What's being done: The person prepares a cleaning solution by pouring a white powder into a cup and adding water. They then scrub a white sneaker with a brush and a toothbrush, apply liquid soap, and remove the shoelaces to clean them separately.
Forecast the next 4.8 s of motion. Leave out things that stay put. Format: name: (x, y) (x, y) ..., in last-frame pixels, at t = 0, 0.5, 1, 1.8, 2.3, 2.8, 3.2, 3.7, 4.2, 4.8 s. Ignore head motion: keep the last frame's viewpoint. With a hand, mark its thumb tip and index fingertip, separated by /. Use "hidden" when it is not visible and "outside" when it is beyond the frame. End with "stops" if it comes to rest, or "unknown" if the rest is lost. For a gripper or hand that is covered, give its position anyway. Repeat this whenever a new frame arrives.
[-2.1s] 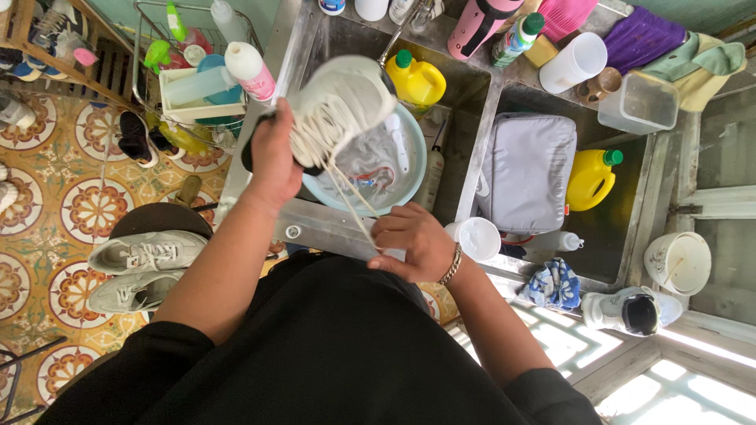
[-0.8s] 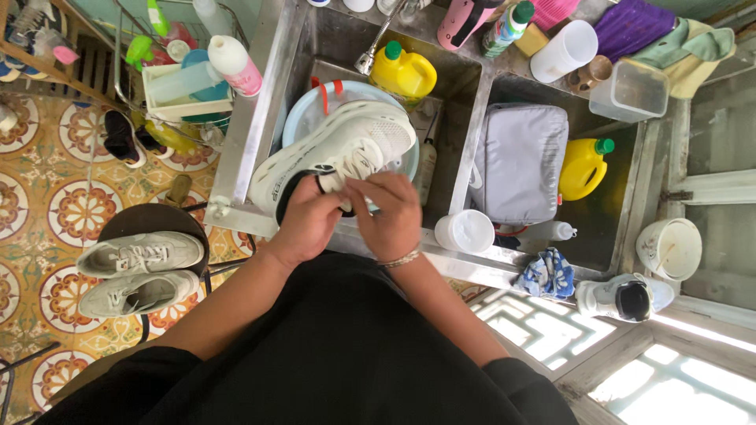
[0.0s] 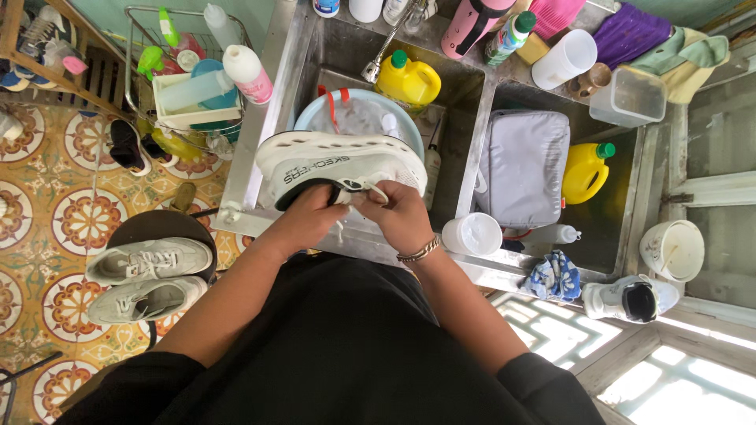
white Skechers sneaker: (339, 168) (350, 179) (362, 192) (342, 184) (338, 172) (312, 153) (287, 136) (262, 112) (328, 139) (330, 163)
white shoelace: (369, 192) (389, 200) (390, 190) (353, 196) (354, 178) (332, 199) (312, 197) (303, 188) (337, 163) (368, 182)
left hand: (346, 208)/(350, 198) (351, 205)/(353, 182) (352, 206)/(360, 186) (334, 209)/(344, 190) (333, 183)/(345, 175) (308, 161)/(320, 149) (252, 130)/(272, 126) (200, 107)/(236, 107) (315, 194)/(326, 155) (348, 215)/(353, 204)
right hand: (358, 201)/(374, 212) (405, 194)/(415, 193) (399, 140)/(410, 136) (357, 198)/(363, 191) (340, 209)/(347, 203) (333, 260)/(338, 242) (328, 282)/(331, 259) (358, 283)/(389, 285) (346, 198)/(352, 184) (389, 178)/(393, 178)

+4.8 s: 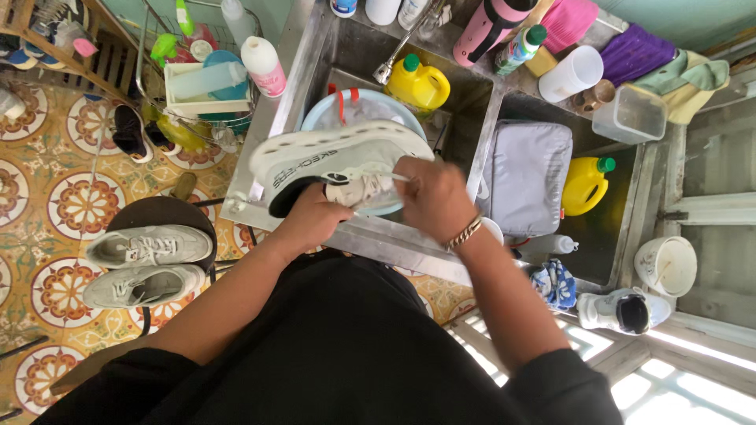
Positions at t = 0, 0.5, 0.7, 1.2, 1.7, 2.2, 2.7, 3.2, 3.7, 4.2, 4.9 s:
white Skechers sneaker: (337, 163) (369, 198) (395, 226) (384, 206) (389, 212) (346, 168) (349, 177) (367, 170) (346, 153) (331, 149) (327, 146)
white shoelace: (376, 183) (398, 172) (407, 187) (413, 163) (404, 166) (367, 173) (369, 186) (366, 200) (354, 188) (346, 196) (342, 214)
left hand: (352, 215)/(357, 204) (353, 214)/(361, 205) (367, 227)/(368, 223) (363, 214)/(362, 211) (365, 232)/(375, 217) (361, 210)/(364, 188) (360, 214)/(368, 206) (334, 166)/(351, 164) (337, 166)/(342, 156) (324, 154)/(330, 148) (303, 132)/(311, 132)
right hand: (396, 180)/(400, 180) (414, 95)/(436, 108) (442, 90)/(444, 79) (464, 34)/(464, 78) (476, 99)/(461, 60) (364, 192)/(370, 184) (362, 216)/(382, 213) (358, 275)/(398, 245) (362, 236)/(368, 241) (351, 258)/(359, 248) (355, 297)/(368, 291)

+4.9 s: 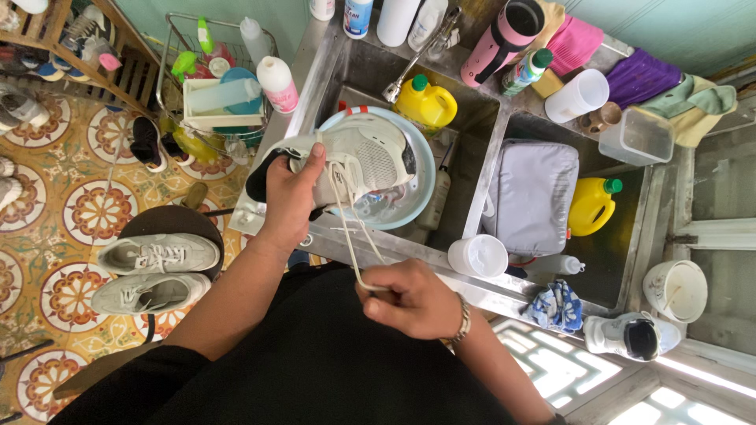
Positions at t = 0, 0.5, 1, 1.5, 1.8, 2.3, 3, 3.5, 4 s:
white Skechers sneaker: (340, 163) (314, 146) (316, 148) (300, 142) (297, 143) (297, 149) (357, 192) (370, 209) (366, 213)
white shoelace: (352, 230) (341, 219) (342, 236) (344, 239) (349, 239) (347, 240) (368, 208) (390, 222) (408, 231)
left hand: (318, 149)/(325, 149) (285, 139)/(291, 135) (287, 130)/(292, 131) (271, 126)/(270, 126) (267, 130)/(265, 126) (267, 134)/(269, 133) (349, 225)/(352, 203) (374, 248)/(379, 232) (367, 245)/(368, 233)
right hand: (360, 312)/(373, 307) (370, 283)/(364, 283) (379, 357)/(401, 351) (391, 323)/(389, 320) (402, 340)/(441, 334) (413, 325)/(408, 322) (382, 240)/(392, 220) (391, 244)/(390, 238) (456, 197)/(441, 184)

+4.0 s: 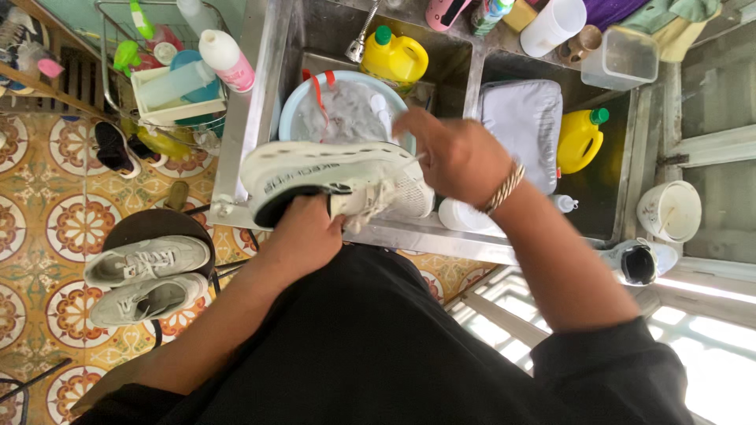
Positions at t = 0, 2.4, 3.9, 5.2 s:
white Skechers sneaker: (337, 181) (366, 198) (314, 188) (288, 202)
white shoelace: (380, 191) hidden (353, 193) (328, 195)
left hand: (342, 214)/(342, 201) (352, 226)/(355, 190) (341, 218)/(340, 224) (312, 229)/(311, 231)

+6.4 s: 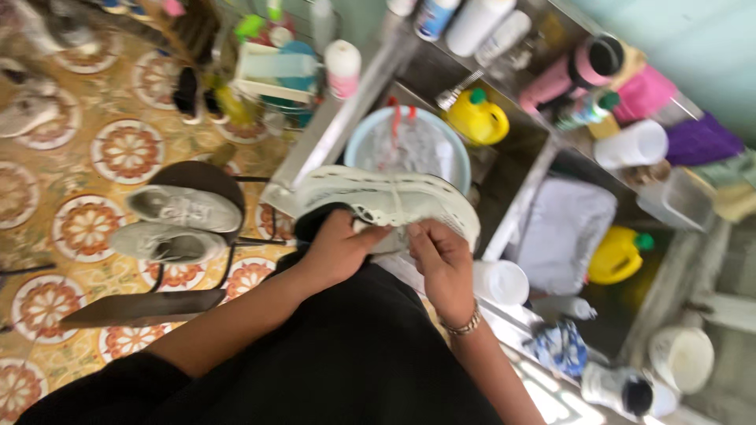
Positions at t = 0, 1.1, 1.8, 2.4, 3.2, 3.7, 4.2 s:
white Skechers sneaker: (384, 207) (397, 193) (408, 192) (414, 186) (418, 190) (431, 192) (402, 183)
white shoelace: (397, 210) (428, 199) (419, 183) (399, 210) (400, 208) (412, 199) (404, 213)
left hand: (388, 226)/(395, 216) (410, 224)/(405, 224) (409, 219)/(404, 206) (410, 203)/(417, 198) (404, 208)/(411, 208) (399, 203)/(412, 194) (411, 213)/(411, 221)
right hand: (417, 230)/(412, 246) (439, 225)/(455, 209) (390, 228)/(388, 209) (447, 204)/(457, 194) (452, 208)/(463, 200) (460, 234)/(475, 232) (433, 223)/(441, 222)

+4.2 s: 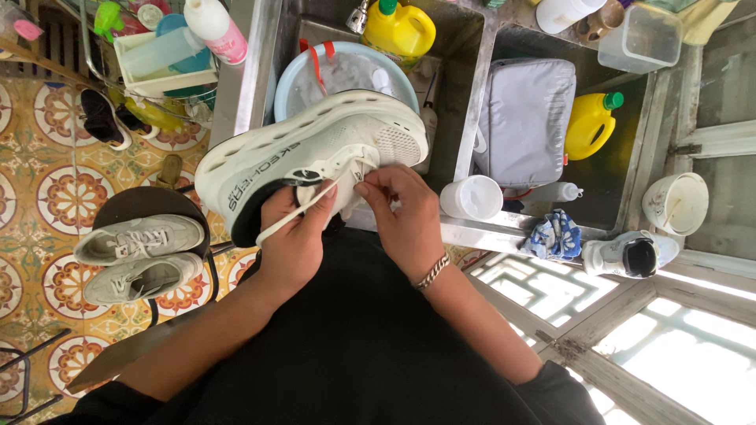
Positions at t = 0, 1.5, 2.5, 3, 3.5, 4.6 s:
white Skechers sneaker: (310, 159) (351, 170) (260, 127) (209, 185) (249, 186) (259, 192)
white shoelace: (328, 189) (351, 167) (242, 119) (206, 179) (276, 203) (293, 218)
small round lace charm: hidden hidden hidden (314, 202) (352, 155) (350, 161)
left hand: (331, 188)/(338, 194) (359, 193)/(350, 155) (210, 148)/(222, 129) (190, 212)/(188, 193) (279, 210)/(272, 198) (304, 219)/(298, 211)
right hand: (362, 186)/(370, 182) (401, 192)/(403, 177) (294, 227)/(285, 198) (309, 211)/(309, 193) (347, 171)/(346, 134) (352, 173)/(350, 144)

